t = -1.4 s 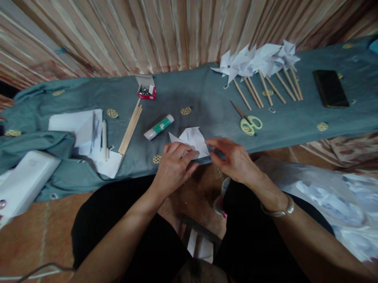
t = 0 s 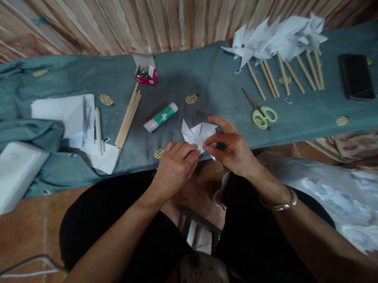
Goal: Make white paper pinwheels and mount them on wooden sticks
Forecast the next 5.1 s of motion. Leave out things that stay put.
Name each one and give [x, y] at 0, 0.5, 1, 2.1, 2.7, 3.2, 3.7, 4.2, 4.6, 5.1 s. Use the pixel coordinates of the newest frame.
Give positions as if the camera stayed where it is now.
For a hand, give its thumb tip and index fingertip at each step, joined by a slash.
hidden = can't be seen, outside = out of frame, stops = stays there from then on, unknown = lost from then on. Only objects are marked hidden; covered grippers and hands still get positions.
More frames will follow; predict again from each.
white paper pinwheel: [199, 138] [198, 136] [198, 135] [198, 136] [196, 134] [198, 135] [201, 138] [205, 130] [208, 120] [205, 127]
left hand: [198, 158]/[200, 155] [197, 157]/[202, 152] [197, 157]/[201, 152] [198, 157]/[201, 152] [197, 157]/[200, 153] [197, 155]/[200, 152] [197, 155]/[201, 151] [189, 141]/[181, 124] [189, 128]/[172, 105] [205, 129]/[201, 130]
right hand: [205, 146]/[204, 147] [204, 142]/[202, 146] [203, 143]/[203, 145] [204, 144]/[200, 142] [203, 153]/[192, 144] [206, 151]/[195, 146] [214, 140]/[216, 125] [222, 129]/[223, 121] [223, 122]/[227, 114] [219, 128]/[220, 121]

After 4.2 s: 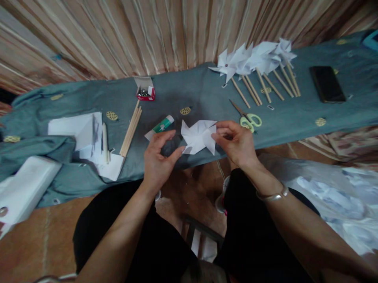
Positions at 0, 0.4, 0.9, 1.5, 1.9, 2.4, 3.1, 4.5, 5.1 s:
white paper pinwheel: [199, 137] [200, 128] [197, 135] [199, 137] [199, 138] [199, 138] [199, 139] [197, 132] [196, 134]
left hand: [185, 147]/[177, 133] [184, 136]/[169, 117] [197, 136]/[195, 137] [200, 137]/[197, 136] [202, 143]/[199, 140] [201, 143]/[198, 139] [201, 141]/[198, 140] [198, 135]/[195, 137] [198, 136]/[195, 137]
right hand: [213, 136]/[214, 129] [212, 130]/[215, 122] [208, 135]/[210, 129] [198, 139]/[200, 138] [198, 140]/[200, 140] [198, 140]/[199, 140] [197, 142]/[199, 141] [218, 117]/[215, 135] [205, 132]/[202, 141]

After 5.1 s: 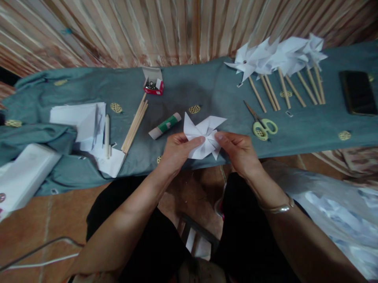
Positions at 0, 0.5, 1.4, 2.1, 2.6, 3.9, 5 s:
white paper pinwheel: [205, 137] [204, 137] [205, 138] [211, 141] [210, 143] [197, 119] [113, 87]
left hand: [208, 139]/[204, 140] [208, 140]/[204, 141] [209, 139]/[205, 142] [212, 145]/[210, 142] [213, 147]/[209, 144] [201, 120]/[198, 120] [118, 85]/[125, 88]
right hand: [216, 136]/[210, 145] [213, 137]/[210, 147] [212, 140]/[210, 143] [208, 146]/[213, 146] [208, 148]/[214, 148] [246, 104]/[220, 115] [148, 96]/[144, 87]

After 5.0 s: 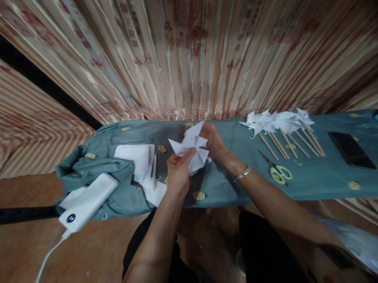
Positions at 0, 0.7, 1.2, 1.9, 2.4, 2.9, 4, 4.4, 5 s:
white paper pinwheel: [192, 147] [194, 148] [193, 150] [196, 147] [222, 156] [229, 156] [233, 167] [247, 174] [249, 177]
small metal thumbtack: hidden hidden hidden hidden [242, 167] [243, 167] [252, 179] [256, 185] [254, 183]
left hand: [199, 148]/[195, 146] [198, 147]/[194, 148] [196, 149]/[194, 150] [200, 148]/[197, 147] [225, 156]/[221, 155] [235, 157]/[228, 156] [237, 169]/[232, 166] [253, 179]/[248, 178] [258, 183]/[252, 179]

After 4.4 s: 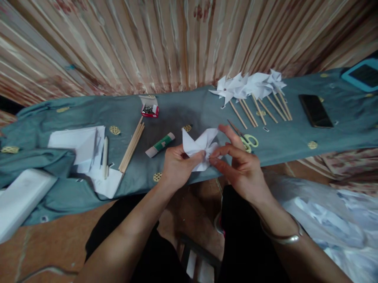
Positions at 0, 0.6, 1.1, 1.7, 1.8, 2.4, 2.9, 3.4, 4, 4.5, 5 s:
white paper pinwheel: [201, 149] [203, 151] [202, 152] [202, 152] [202, 152] [203, 152] [206, 153] [205, 155] [206, 155] stops
left hand: [207, 153]/[204, 152] [211, 157]/[207, 153] [211, 156]/[206, 154] [211, 157]/[206, 154] [210, 157]/[206, 154] [209, 158]/[206, 154] [212, 159]/[206, 157] [208, 160]/[206, 157] [211, 162]/[207, 157] [211, 160]/[207, 153] [210, 158]/[204, 154]
right hand: [212, 159]/[212, 160] [213, 158]/[212, 158] [212, 158]/[212, 159] [211, 159]/[212, 159] [211, 158]/[212, 160] [210, 159]/[213, 152] [212, 159]/[224, 130] [209, 159]/[218, 136] [210, 158]/[217, 138] [210, 157]/[217, 139] [209, 156]/[215, 141]

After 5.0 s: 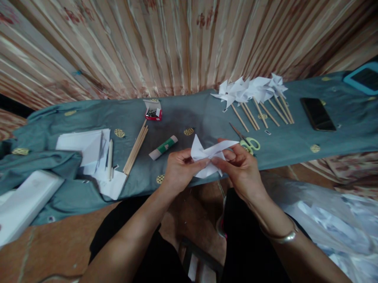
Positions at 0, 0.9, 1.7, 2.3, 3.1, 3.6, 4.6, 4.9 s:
white paper pinwheel: [210, 156] [207, 155] [206, 156] [206, 145] [216, 142] [215, 144] [220, 162] [220, 162]
small metal thumbtack: [210, 160] [208, 158] [206, 158] [207, 145] hidden hidden hidden hidden
wooden stick: hidden hidden hidden hidden [139, 131] [143, 150] [212, 159] [217, 155]
left hand: [213, 161]/[207, 157] [210, 160]/[206, 153] [210, 160]/[205, 153] [175, 133]/[179, 131] [141, 137]/[143, 137] [152, 129]/[153, 130] [222, 156]/[219, 157] [221, 156]/[218, 158]
right hand: [212, 159]/[218, 144] [210, 157]/[216, 143] [207, 159]/[210, 147] [209, 145]/[211, 137] [220, 143]/[221, 134] [219, 145]/[220, 134] [231, 165]/[238, 139] [232, 165]/[238, 138]

